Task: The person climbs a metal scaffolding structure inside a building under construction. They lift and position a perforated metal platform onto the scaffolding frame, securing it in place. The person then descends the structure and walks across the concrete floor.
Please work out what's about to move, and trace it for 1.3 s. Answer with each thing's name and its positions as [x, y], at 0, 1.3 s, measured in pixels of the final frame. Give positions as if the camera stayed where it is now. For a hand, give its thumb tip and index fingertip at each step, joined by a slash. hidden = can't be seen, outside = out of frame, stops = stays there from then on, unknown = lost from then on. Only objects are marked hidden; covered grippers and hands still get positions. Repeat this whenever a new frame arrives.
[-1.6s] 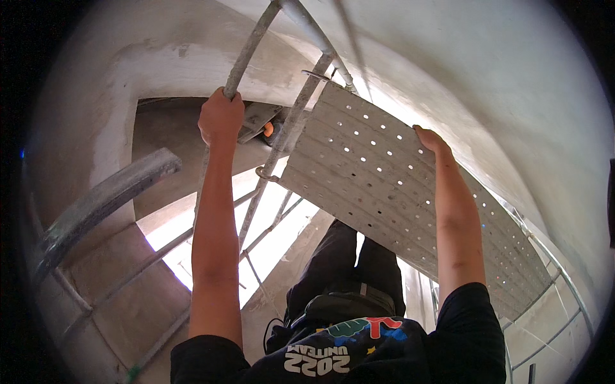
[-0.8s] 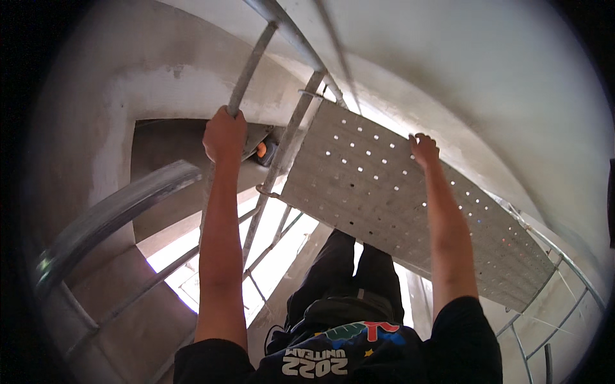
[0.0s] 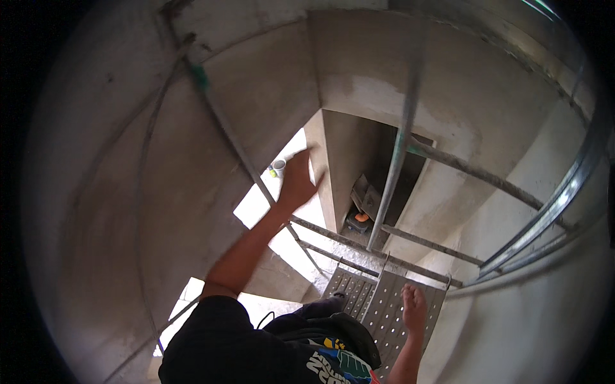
thin metal cross brace: [140, 202] [131, 220]
left hand: [323, 171]/[313, 149] [191, 46]/[179, 39]
right hand: [408, 292]/[407, 289] [402, 109]/[409, 117]

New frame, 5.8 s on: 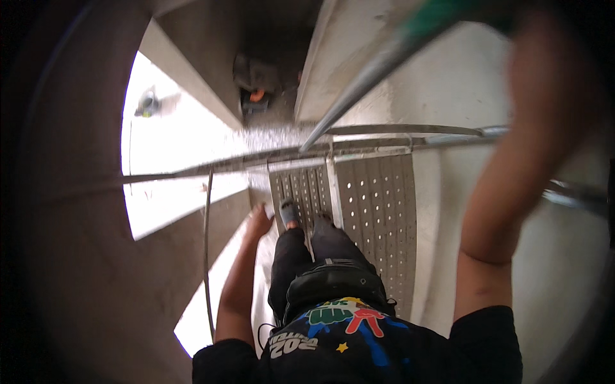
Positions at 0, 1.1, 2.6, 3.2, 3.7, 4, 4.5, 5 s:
perforated metal platform: [379, 226] [443, 253] [454, 269] [548, 251] [492, 249] [503, 242] [500, 281] [512, 251]
tubular scaffold end frame: [394, 58] [394, 58] [394, 58] [394, 58] [386, 10] outside hidden hidden
left hand: [274, 215]/[264, 206] [382, 157]/[366, 148] [423, 146]/[401, 145] [428, 161]/[431, 143] outside unknown
right hand: [504, 14]/[515, 17] [349, 292]/[326, 293] [345, 137]/[350, 130] [348, 143]/[350, 139] [351, 144]/[351, 128] [354, 150]/[355, 146] [352, 152]/[350, 150] [351, 158]/[351, 159]

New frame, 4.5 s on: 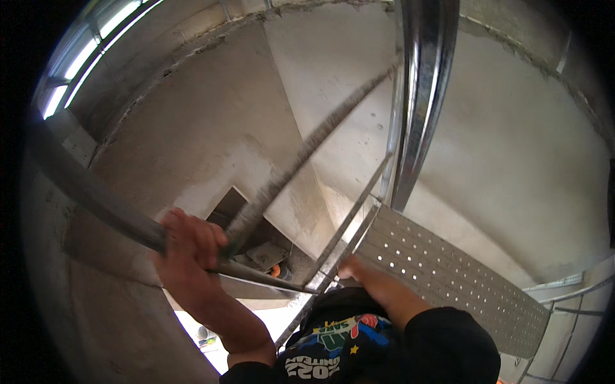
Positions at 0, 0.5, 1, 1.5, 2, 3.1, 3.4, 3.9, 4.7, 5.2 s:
perforated metal platform: [452, 274] [443, 271] [431, 269] [424, 266] [416, 260] [423, 264] [423, 264] [414, 262] [388, 268] [388, 268]
tubular scaffold end frame: [216, 261] [166, 210] [219, 238] [249, 256] [267, 270] [280, 275] [278, 275] [285, 273] [295, 258] [305, 270]
left hand: [166, 217]/[190, 243] [121, 123]/[126, 149] [196, 188]/[199, 203] [236, 224]/[238, 234] [261, 245]/[260, 249] [286, 244]/[291, 254] [286, 245]/[290, 254] [287, 250]/[291, 257] [333, 310]/[318, 305] [315, 316]/[304, 316]
right hand: [342, 273]/[342, 270] [346, 276]/[348, 274] [346, 276]/[349, 273] [348, 276]/[350, 273] [349, 279]/[353, 277] [360, 279]/[363, 280] [361, 279]/[365, 280] [355, 274]/[359, 270] [300, 233]/[298, 240] [313, 249]/[310, 255]

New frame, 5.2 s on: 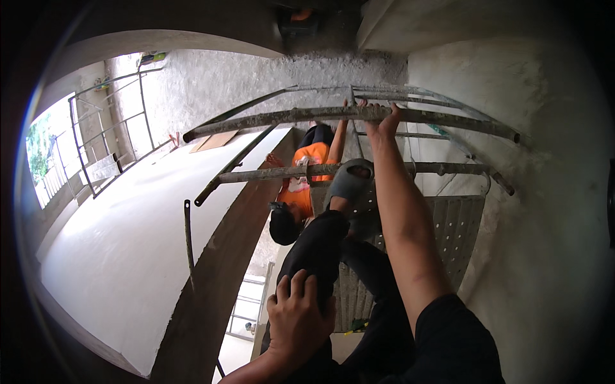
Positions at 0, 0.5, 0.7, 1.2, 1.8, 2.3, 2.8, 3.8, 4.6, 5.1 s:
tubular scaffold end frame: [353, 110] [335, 42] stops
left hand: [329, 302]/[311, 279] [341, 295]/[321, 282] [354, 303]/[336, 292] outside unknown
right hand: [392, 101]/[377, 99] [390, 94]/[383, 93] [402, 211]/[407, 203] [422, 313]/[429, 295] outside/[382, 382] unknown

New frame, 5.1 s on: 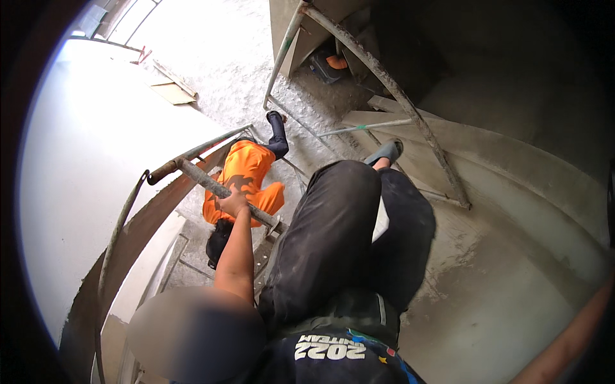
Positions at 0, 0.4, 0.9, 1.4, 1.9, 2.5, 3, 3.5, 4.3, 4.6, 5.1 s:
left hand: [230, 186]/[226, 193] [234, 188]/[229, 194] [228, 192]/[222, 199] [228, 194]/[226, 202] [226, 194]/[225, 199] [228, 192]/[221, 203] [227, 193]/[223, 204] [222, 187]/[222, 192] [218, 200]/[219, 199] [211, 196]/[210, 201] [206, 203]/[208, 202]

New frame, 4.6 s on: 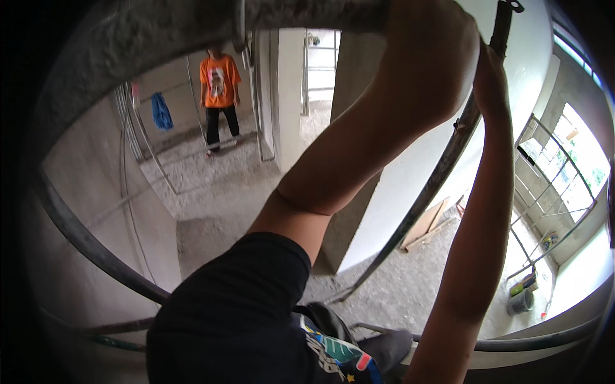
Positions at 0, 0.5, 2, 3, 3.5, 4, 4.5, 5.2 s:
left hand: [453, 41]/[449, 24] [431, 35]/[434, 37] outside [161, 327]/[161, 326] [131, 324]/[140, 321] [168, 346]/[169, 342] [170, 360]/[171, 359] outside
right hand: [472, 44]/[465, 27] [484, 39]/[461, 41] [473, 39]/[461, 25] [196, 292]/[188, 261] [192, 286]/[188, 286] [191, 273]/[191, 278] [193, 271]/[194, 277] [199, 243]/[196, 261]

